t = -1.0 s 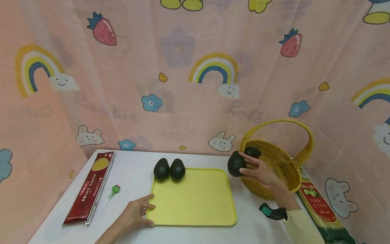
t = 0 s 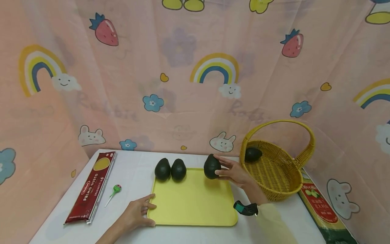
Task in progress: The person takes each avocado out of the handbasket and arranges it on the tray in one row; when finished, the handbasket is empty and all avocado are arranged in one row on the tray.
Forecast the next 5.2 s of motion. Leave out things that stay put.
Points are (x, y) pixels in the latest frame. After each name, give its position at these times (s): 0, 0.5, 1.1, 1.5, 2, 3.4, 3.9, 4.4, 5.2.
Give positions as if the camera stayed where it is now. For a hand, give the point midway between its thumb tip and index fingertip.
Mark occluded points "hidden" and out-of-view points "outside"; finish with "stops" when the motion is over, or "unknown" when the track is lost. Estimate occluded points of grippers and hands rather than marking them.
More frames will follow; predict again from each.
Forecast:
dark green avocado: (212, 167) (203, 169) (200, 171) (196, 172) (194, 171) stops
right hand: (220, 163) (211, 166) (208, 168) (204, 168) (202, 166) (213, 163) (222, 162) (237, 161) (269, 158)

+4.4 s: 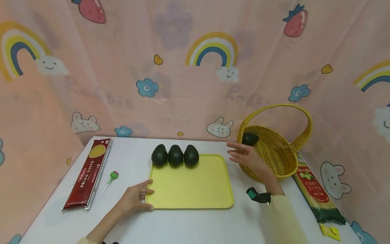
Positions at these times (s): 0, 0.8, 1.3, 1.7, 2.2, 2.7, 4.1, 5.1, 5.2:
right hand: (234, 148) (266, 145) (265, 141) (257, 136) (255, 136) (252, 135) (250, 141) (256, 140) (256, 139)

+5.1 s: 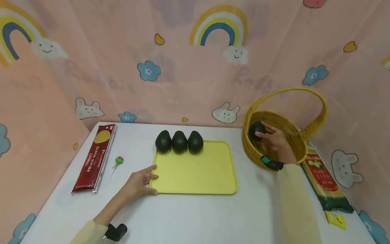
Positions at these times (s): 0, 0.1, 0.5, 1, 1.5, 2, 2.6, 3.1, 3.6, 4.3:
dark green avocado: (257, 131) (257, 131) (258, 130) (249, 132) (233, 140) (218, 143) (215, 145) (214, 144) stops
right hand: (264, 128) (264, 127) (265, 127) (256, 131) (240, 140) (225, 143) (221, 143) stops

